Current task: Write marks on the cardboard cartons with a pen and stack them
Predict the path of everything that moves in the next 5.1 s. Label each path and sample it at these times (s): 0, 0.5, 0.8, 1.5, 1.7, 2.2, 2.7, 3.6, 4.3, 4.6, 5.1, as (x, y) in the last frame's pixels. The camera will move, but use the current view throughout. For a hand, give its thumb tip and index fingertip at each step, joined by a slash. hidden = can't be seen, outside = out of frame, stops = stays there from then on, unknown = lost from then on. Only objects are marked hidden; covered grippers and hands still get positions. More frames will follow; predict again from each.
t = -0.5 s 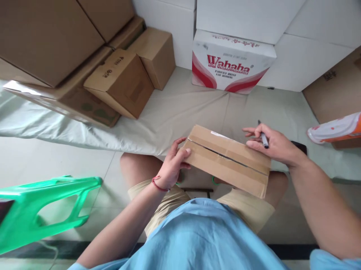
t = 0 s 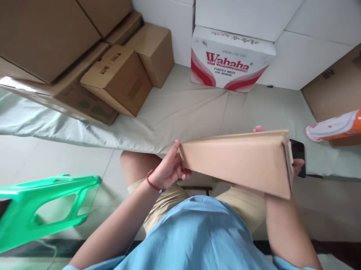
long brown cardboard carton: (240, 161) (237, 144) (248, 152) (247, 152) (254, 152) (207, 151) (230, 139) (224, 127) (231, 137) (231, 111) (224, 118)
black and clear pen: hidden hidden hidden hidden hidden (276, 181) (279, 168) (305, 120) (274, 124) (310, 117) (222, 107)
left hand: (181, 139)/(195, 158) (183, 148)/(188, 174) (204, 171)/(201, 190) (180, 149)/(194, 170) (188, 159)/(200, 157) (168, 140)/(167, 152) (179, 148)/(182, 149) (197, 117)/(195, 121) (217, 127)/(208, 123) (218, 133)/(202, 99) (215, 140)/(197, 117)

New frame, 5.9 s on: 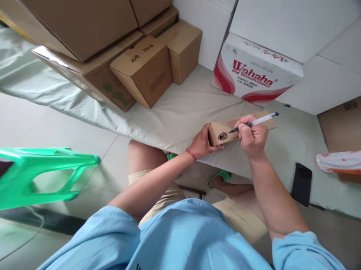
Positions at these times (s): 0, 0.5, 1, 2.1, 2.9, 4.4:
black and clear pen: (254, 122) (243, 126) (243, 125) (247, 123) (241, 128) (246, 129)
right hand: (237, 124)/(233, 130) (231, 126)/(228, 132) (232, 125)/(229, 131) (236, 126)/(233, 132) (229, 129)/(226, 136) (233, 130)/(229, 136)

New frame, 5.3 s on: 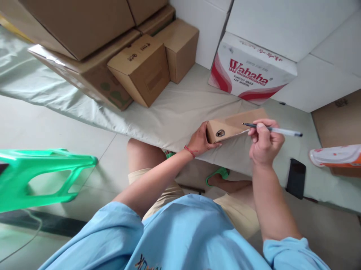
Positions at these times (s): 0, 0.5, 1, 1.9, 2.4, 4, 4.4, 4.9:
long brown cardboard carton: (234, 126) (222, 122) (226, 142) (234, 184) (239, 180) hidden (161, 5) (161, 5)
black and clear pen: (272, 130) (317, 206) (291, 183) (277, 196) (280, 199) (282, 199) (279, 173) (298, 136)
left hand: (220, 146)/(211, 124) (186, 129)/(192, 135) unknown
right hand: (258, 126)/(254, 127) (302, 187)/(300, 184) (279, 172)/(277, 168) (257, 199)/(266, 192) (255, 202)/(269, 199) (268, 186)/(268, 189) (279, 172)/(272, 166) (287, 145)/(291, 141)

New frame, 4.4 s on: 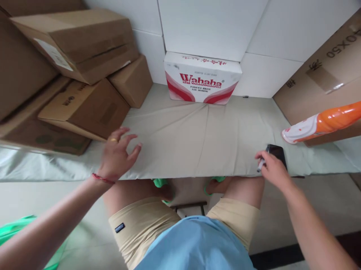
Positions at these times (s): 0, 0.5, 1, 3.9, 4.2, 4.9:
long brown cardboard carton: (85, 43) (85, 43) (85, 43) (187, 174) (178, 177) (168, 182)
black and clear pen: (261, 163) (268, 122) hidden (281, 131) stops
black smartphone: (278, 156) (278, 156) (278, 156) (274, 164) (258, 174) (213, 179)
left hand: (140, 144)/(137, 138) (140, 152)/(139, 145) (140, 152)/(140, 146) (158, 184)/(170, 181) (149, 185)/(162, 183) (145, 183)/(159, 184)
right hand: (261, 163)/(254, 159) (262, 132)/(265, 127) (252, 129)/(250, 128) (267, 168)/(283, 169) (248, 178)/(264, 168) (207, 185)/(226, 164)

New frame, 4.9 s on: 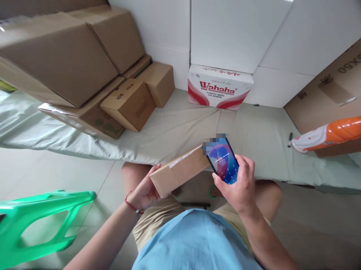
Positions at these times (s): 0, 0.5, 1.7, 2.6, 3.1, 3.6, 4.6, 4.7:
long brown cardboard carton: (180, 170) (190, 168) (143, 54) (204, 149) (213, 168) (214, 170) (205, 185) (205, 182)
black smartphone: (222, 160) (280, 165) (282, 162) stops
left hand: (162, 167)/(172, 170) (161, 170)/(170, 169) (149, 70)/(112, 47) (182, 140)/(177, 141) (181, 154)/(191, 161) (184, 162)/(184, 164) (168, 170)/(180, 173) (169, 170)/(181, 176)
right hand: (215, 171)/(233, 154) (269, 168)/(286, 166) (291, 179)/(291, 175) (271, 133)/(270, 136) (248, 165)/(240, 154) (264, 171)/(248, 160) (235, 164)/(225, 159) (236, 161)/(225, 158)

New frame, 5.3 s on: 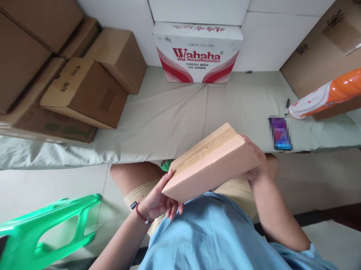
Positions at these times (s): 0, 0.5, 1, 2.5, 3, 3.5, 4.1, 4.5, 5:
long brown cardboard carton: (212, 163) (198, 166) (213, 164) (193, 144) stops
black and clear pen: (287, 106) (287, 106) (287, 106) hidden hidden (272, 103) (255, 131) (248, 127) (243, 126)
left hand: (173, 171)/(181, 208) (177, 175)/(183, 201) (181, 177)/(186, 174) (175, 166)/(163, 157) (208, 155)/(212, 138) (207, 152)/(217, 141) stops
right hand: (243, 137)/(234, 135) (230, 137)/(233, 152) (258, 144)/(244, 141) (281, 103)/(288, 98) unknown

